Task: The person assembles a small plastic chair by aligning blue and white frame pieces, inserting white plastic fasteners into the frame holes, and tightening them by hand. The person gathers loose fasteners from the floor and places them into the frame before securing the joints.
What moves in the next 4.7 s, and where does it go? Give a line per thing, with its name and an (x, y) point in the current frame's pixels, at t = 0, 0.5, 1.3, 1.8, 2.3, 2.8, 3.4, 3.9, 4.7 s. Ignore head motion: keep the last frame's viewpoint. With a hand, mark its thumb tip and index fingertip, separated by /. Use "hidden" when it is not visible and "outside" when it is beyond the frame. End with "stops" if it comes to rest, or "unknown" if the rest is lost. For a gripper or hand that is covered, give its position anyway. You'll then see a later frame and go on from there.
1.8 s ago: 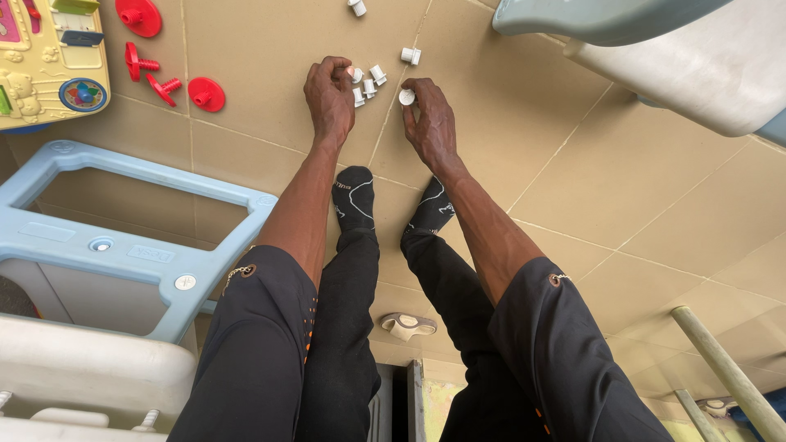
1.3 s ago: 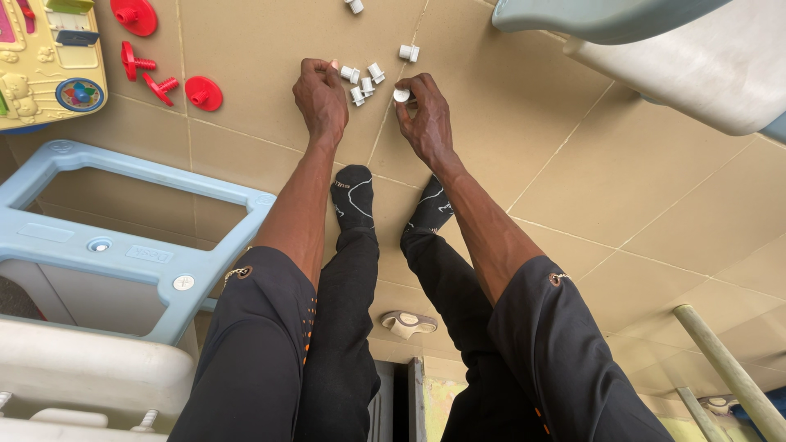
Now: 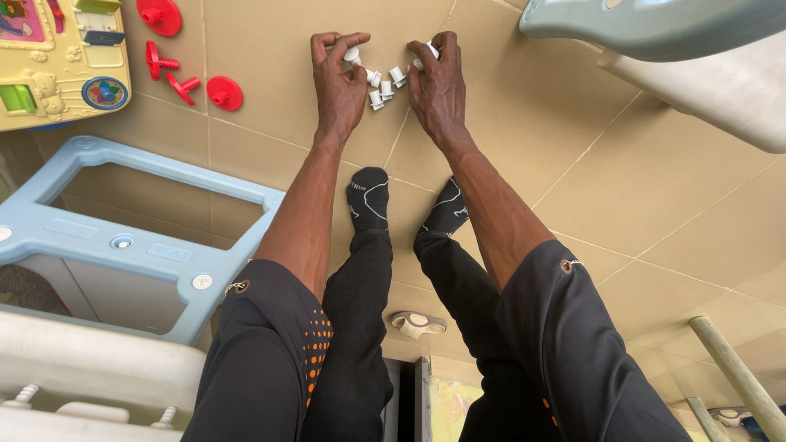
bunch of white plastic fasteners: (384, 86) (391, 77) (399, 93) (436, 239) outside hidden hidden outside outside
left hand: (358, 69)/(367, 37) (388, 100)/(391, 48) (398, 107)/(390, 74) (430, 242)/(421, 197) unknown
right hand: (412, 71)/(412, 47) (401, 99)/(398, 55) (396, 102)/(394, 85) (444, 257)/(438, 233) outside unknown

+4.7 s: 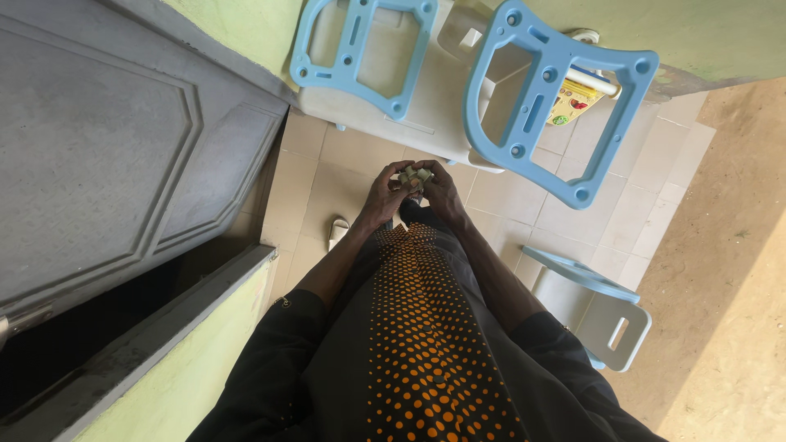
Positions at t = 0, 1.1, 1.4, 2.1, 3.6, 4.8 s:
bunch of white plastic fasteners: (413, 179) (385, 105) (385, 83) (387, 74) (389, 67) (389, 58)
left hand: (416, 182)/(413, 164) (385, 98)/(381, 83) (383, 73)/(381, 61) (384, 59)/(383, 52) (378, 66)/(376, 43) (383, 53)/(384, 46)
right hand: (421, 181)/(415, 167) (390, 94)/(381, 79) (384, 66)/(379, 54) (390, 56)/(387, 47) (398, 60)/(402, 47) (390, 59)/(399, 53)

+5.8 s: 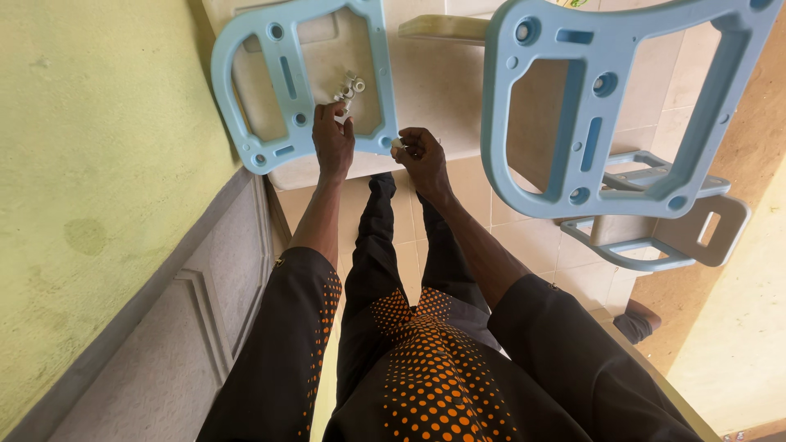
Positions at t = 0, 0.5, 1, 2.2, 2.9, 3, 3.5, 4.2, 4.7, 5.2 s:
white plastic fastener: (398, 150) (426, 203) (497, 268) (660, 297) (700, 271) (696, 260) (688, 245) (680, 238) (664, 229) (656, 224)
left hand: (350, 120)/(345, 105) (404, 202)/(414, 198) (481, 260)/(482, 242) (633, 283)/(619, 254) (624, 261)/(623, 234) (621, 254)/(612, 224) (619, 241)/(598, 216) (619, 239)/(599, 213) (616, 237)/(594, 212) (617, 238)/(595, 219)
right hand: (393, 151)/(398, 135) (425, 216)/(444, 201) (515, 294)/(521, 277) (709, 334)/(715, 324) (695, 278)/(697, 269) (695, 268)/(694, 260) (692, 245)/(690, 240) (682, 240)/(678, 237) (663, 226)/(667, 231) (661, 218)/(650, 230)

